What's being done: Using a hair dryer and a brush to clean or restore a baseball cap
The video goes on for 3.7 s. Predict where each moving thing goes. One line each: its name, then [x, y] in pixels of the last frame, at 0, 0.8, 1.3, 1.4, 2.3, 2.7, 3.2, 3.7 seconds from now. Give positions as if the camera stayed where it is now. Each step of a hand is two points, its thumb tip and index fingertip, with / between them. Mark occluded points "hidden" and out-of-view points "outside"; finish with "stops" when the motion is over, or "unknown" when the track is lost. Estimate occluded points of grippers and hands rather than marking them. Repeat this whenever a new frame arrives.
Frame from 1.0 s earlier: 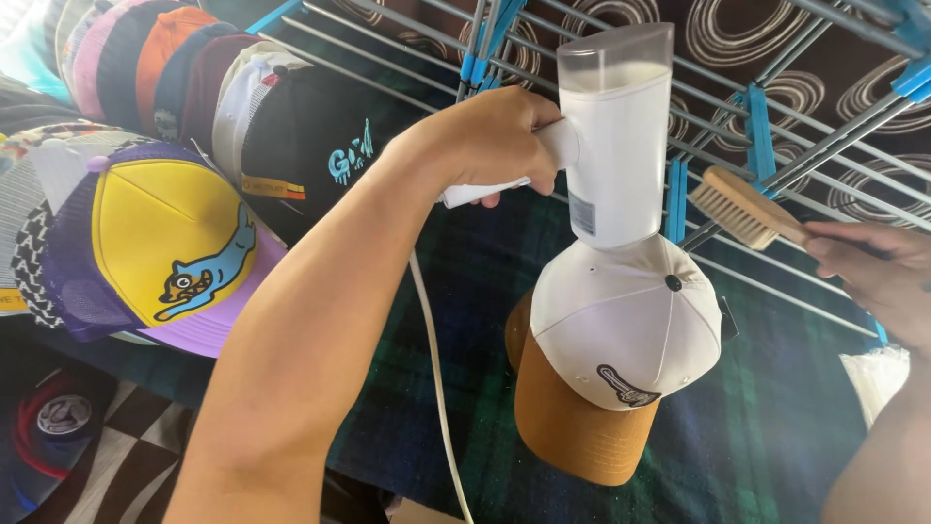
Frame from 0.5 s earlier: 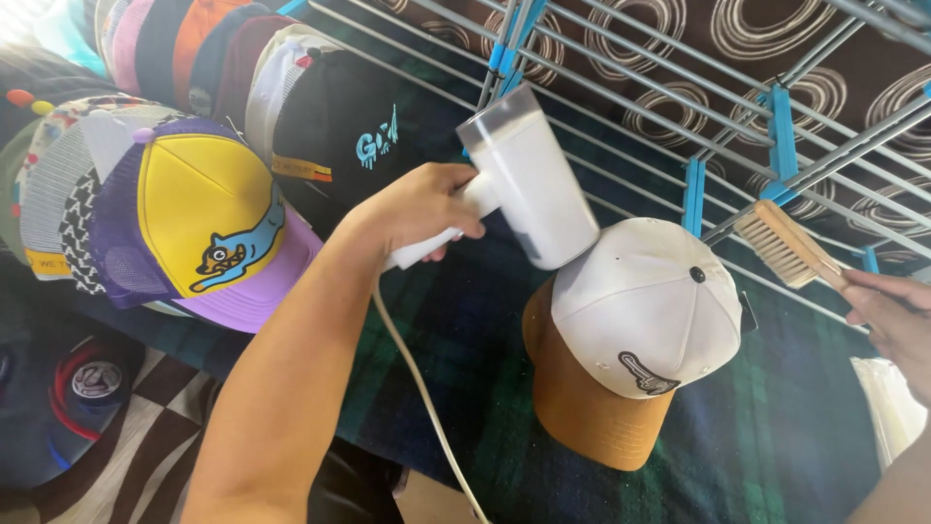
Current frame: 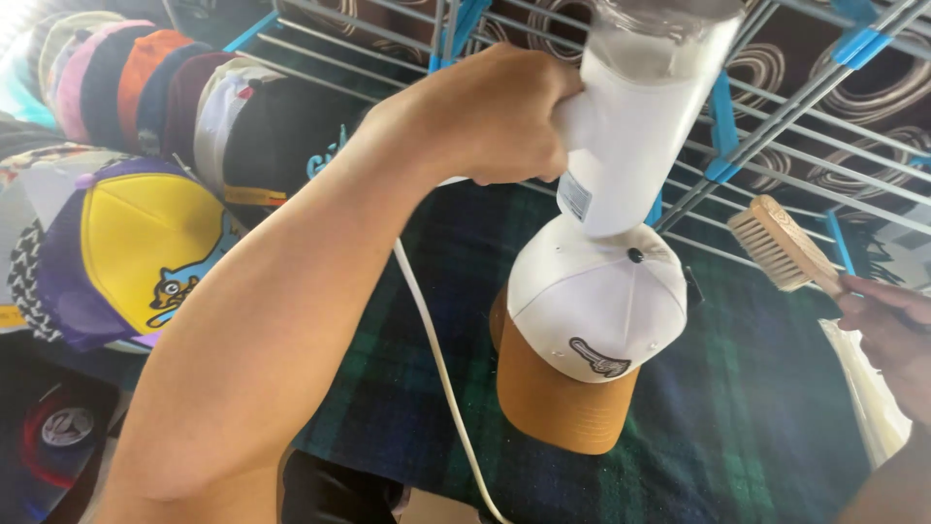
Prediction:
white corded hair dryer: [634, 116] [555, 134] [461, 215] [447, 214] [437, 286] [456, 254] [436, 264] [663, 179]
wooden bristle brush: [784, 246] [834, 286] [834, 301] [841, 306] [776, 400] [777, 425] [742, 429] [748, 434]
left hand: [539, 154]/[566, 128] [506, 160]/[500, 145] [423, 258]/[431, 231] [420, 269]/[418, 239] [425, 351]/[416, 328] [452, 331]/[432, 300] [425, 355]/[397, 301] [584, 223]/[594, 174]
right hand: [850, 299]/[845, 281] [903, 344]/[897, 333] [894, 362]/[886, 356] [904, 371]/[903, 356] [806, 484]/[803, 457] [804, 503]/[800, 480] [772, 508]/[771, 481] [784, 514]/[780, 489]

